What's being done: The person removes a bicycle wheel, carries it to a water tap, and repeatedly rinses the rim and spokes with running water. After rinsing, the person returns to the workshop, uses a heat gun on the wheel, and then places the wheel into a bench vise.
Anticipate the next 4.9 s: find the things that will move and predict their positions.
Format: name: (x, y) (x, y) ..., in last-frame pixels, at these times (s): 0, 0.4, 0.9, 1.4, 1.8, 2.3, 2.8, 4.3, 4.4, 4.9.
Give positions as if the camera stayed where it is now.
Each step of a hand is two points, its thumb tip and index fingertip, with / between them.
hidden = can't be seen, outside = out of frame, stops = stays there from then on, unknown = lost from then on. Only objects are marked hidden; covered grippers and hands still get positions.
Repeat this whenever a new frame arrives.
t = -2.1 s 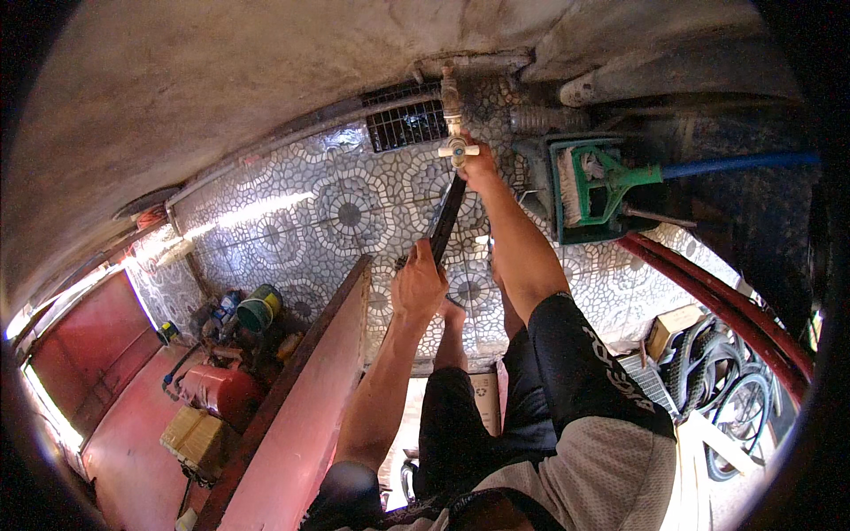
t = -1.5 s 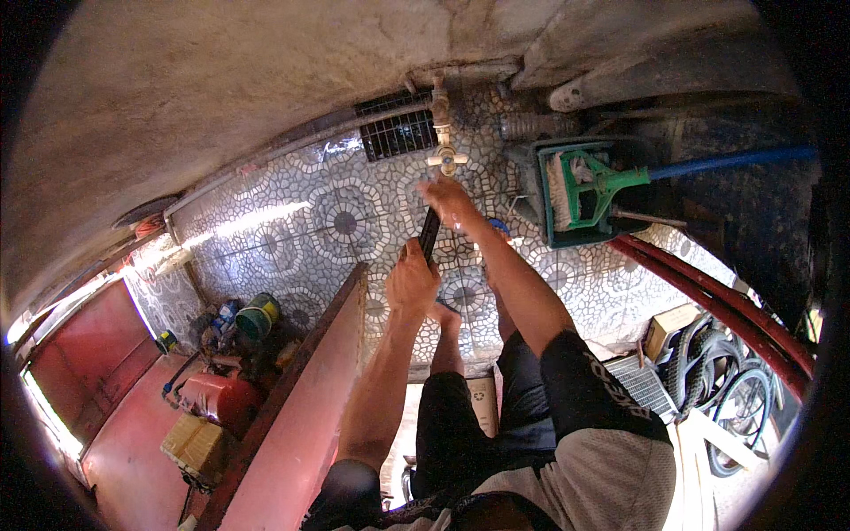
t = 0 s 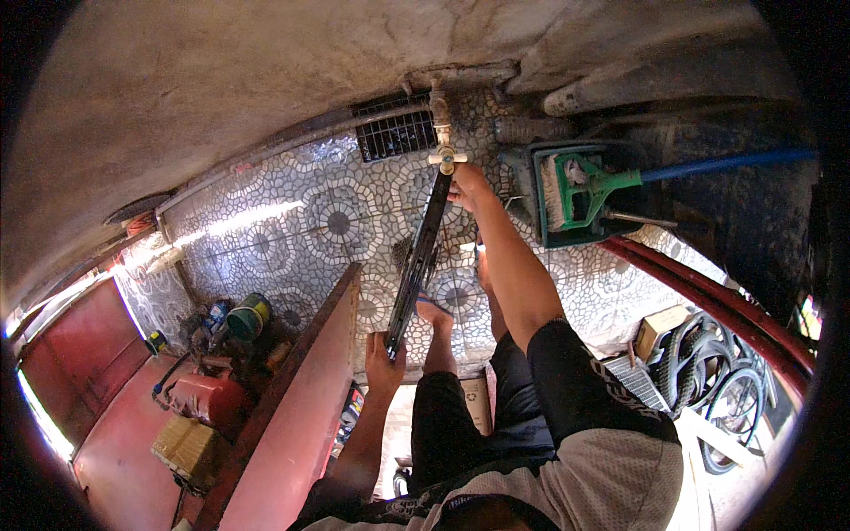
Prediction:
black bicycle wheel: (418, 263) (430, 257) (473, 269) (475, 260) (459, 262) (452, 268) (451, 271) (454, 269) (460, 270) (457, 262)
left hand: (404, 342)/(390, 331) (442, 277)/(421, 276) (468, 224)/(454, 236) (435, 158)/(440, 159) (460, 201)/(449, 183) (431, 183)/(424, 181) (420, 239)/(404, 245) (420, 184)/(410, 189) (418, 197)/(407, 205) (432, 184)/(425, 185)
right hand: (446, 160)/(444, 171) (456, 162)/(446, 174) (458, 305)/(458, 294) (466, 312)/(465, 307) (438, 281)/(448, 274) (426, 298)/(437, 286) (414, 283)/(430, 279) (418, 272)/(430, 267) (417, 269)/(428, 267) (426, 238)/(437, 233)

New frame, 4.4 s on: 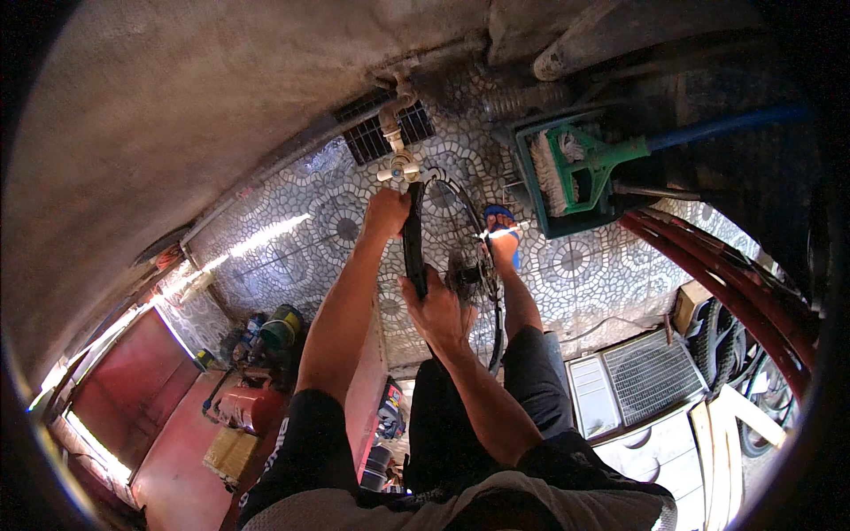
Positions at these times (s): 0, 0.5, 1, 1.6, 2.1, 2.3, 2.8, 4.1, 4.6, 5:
black bicycle wheel: (453, 272) (448, 265) (448, 262) (451, 261) (442, 262) (450, 260) (448, 260) (470, 257) (455, 260) (452, 267)
left hand: (400, 200)/(392, 209) (412, 184)/(406, 185) (414, 193)/(404, 201) (408, 205)/(402, 216) (405, 189)/(399, 197) (399, 215)/(394, 227) (409, 207)/(402, 223) (420, 146)/(430, 148) (405, 186)/(410, 185) (417, 194)/(416, 202)
right hand: (398, 284)/(413, 278) (403, 250)/(417, 241) (398, 257)/(427, 222) (402, 298)/(423, 254) (398, 281)/(419, 238) (390, 268)/(418, 226) (409, 335)/(423, 302) (437, 297)/(456, 265) (422, 304)/(440, 278) (415, 309)/(433, 286)

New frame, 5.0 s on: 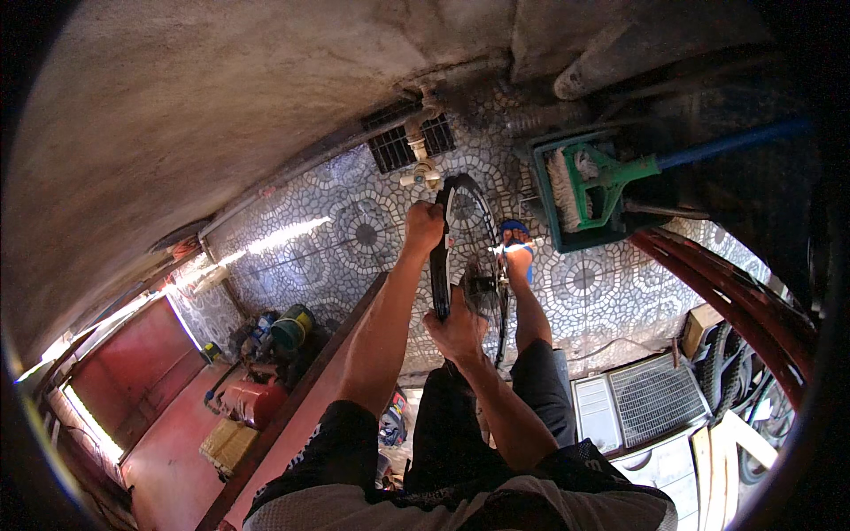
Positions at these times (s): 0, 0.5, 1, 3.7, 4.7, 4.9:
black bicycle wheel: (467, 276) (468, 275) (469, 278) (429, 279) (426, 270) (436, 278)
left hand: (439, 204)/(437, 212) (444, 222)/(447, 213) (436, 200)/(430, 216) (435, 318)/(415, 299) (444, 286)/(425, 263) (449, 292)/(432, 268)
right hand: (429, 313)/(448, 292) (428, 316)/(448, 296) (422, 324)/(443, 306) (426, 218)/(449, 198) (400, 293)/(422, 248) (398, 235)/(440, 198)

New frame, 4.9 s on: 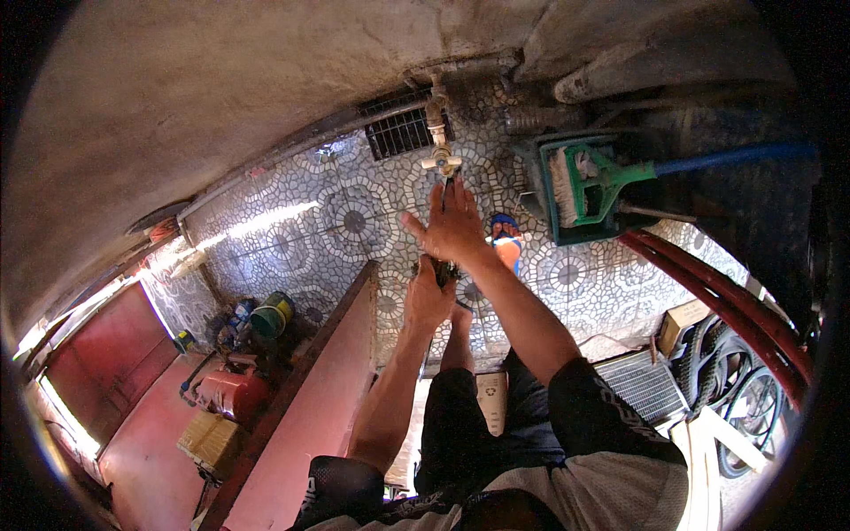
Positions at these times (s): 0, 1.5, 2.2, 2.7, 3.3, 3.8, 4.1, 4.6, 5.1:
black bicycle wheel: (436, 265) (423, 277) (429, 275) (421, 262) (418, 262) (414, 276) (415, 280) (409, 282) (422, 270)
left hand: (448, 280)/(430, 256) (437, 315)/(420, 305) (440, 306)/(423, 297) (436, 278)/(420, 268) (418, 333)/(401, 315) (420, 315)/(406, 303) (419, 331)/(405, 315) (419, 334)/(405, 314) (424, 313)/(404, 297)
right hand: (401, 222)/(441, 188) (402, 257)/(431, 219) (409, 202)/(446, 181) (405, 205)/(439, 178) (419, 186)/(430, 183) (388, 264)/(415, 213) (403, 259)/(421, 213) (397, 257)/(426, 206) (429, 164)/(433, 168)

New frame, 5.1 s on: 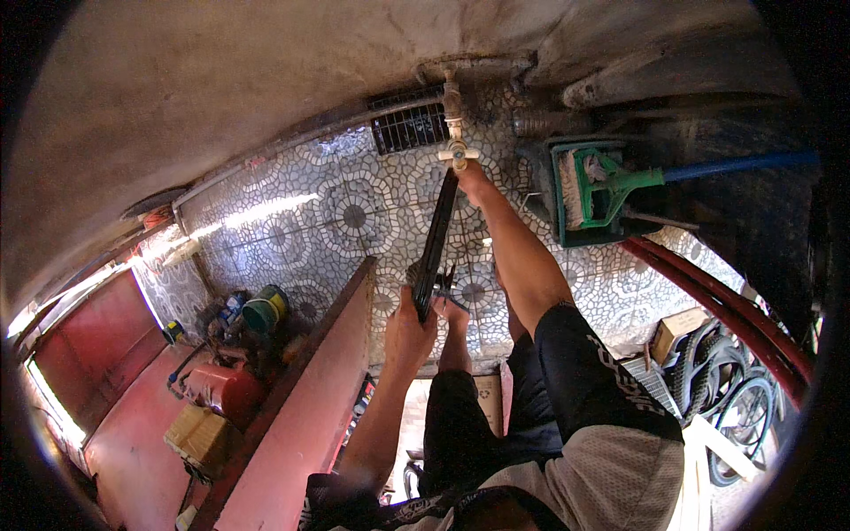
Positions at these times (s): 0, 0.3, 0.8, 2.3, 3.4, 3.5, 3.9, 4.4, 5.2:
black bicycle wheel: (429, 265) (434, 261) (450, 256) (433, 270) (429, 267) (445, 264) (432, 266) (446, 254) (431, 270)
left hand: (431, 308)/(411, 291) (439, 292)/(417, 273) (444, 285)/(426, 270) (433, 321)/(415, 305) (440, 291)/(421, 277) (445, 293)/(427, 279) (441, 288)/(424, 276) (456, 268)/(436, 253) (431, 333)/(414, 327)
right hand: (442, 159)/(445, 164) (442, 183)/(447, 182) (447, 178)/(477, 166) (457, 165)/(454, 175) (435, 216)/(448, 211) (444, 209)/(451, 213) (433, 214)/(464, 202) (440, 182)/(454, 173) (437, 183)/(450, 170)

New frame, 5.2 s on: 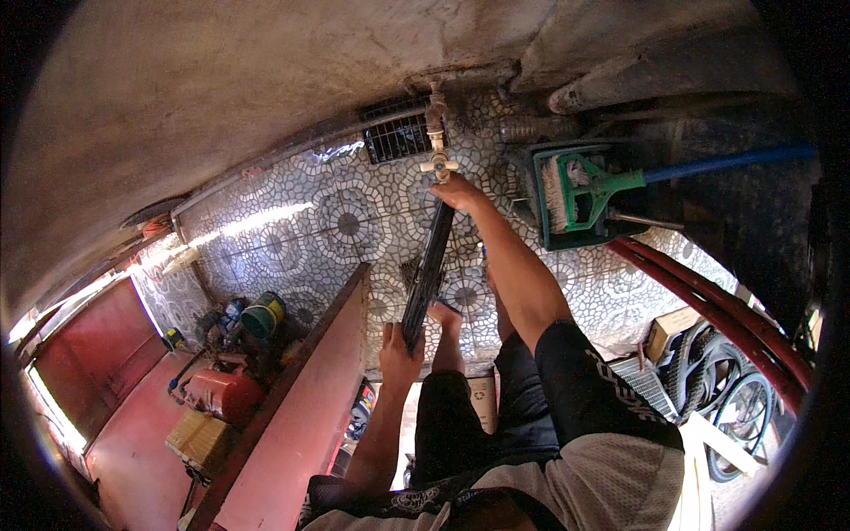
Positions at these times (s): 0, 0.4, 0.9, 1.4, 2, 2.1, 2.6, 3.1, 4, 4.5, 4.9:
black bicycle wheel: (424, 273) (425, 273) (428, 259) (435, 253) (475, 263) (469, 262) (466, 257) (459, 261) (437, 271) (421, 273) (428, 269)
left hand: (424, 333)/(407, 328) (430, 302)/(412, 289) (435, 286)/(419, 271) (450, 265)/(434, 247) (456, 159)/(462, 171) (453, 156)/(461, 168) (450, 162)/(447, 162) (428, 193)/(424, 173) (440, 329)/(426, 318) (438, 307)/(420, 293) (440, 312)/(423, 300)
right hand: (430, 189)/(443, 176) (406, 262)/(428, 213) (400, 262)/(425, 217) (444, 288)/(438, 281) (493, 301)/(480, 299) (491, 303)/(479, 301) (470, 302)/(459, 298) (436, 267)/(438, 276) (442, 200)/(446, 214) (430, 248)/(460, 223) (437, 193)/(463, 182)

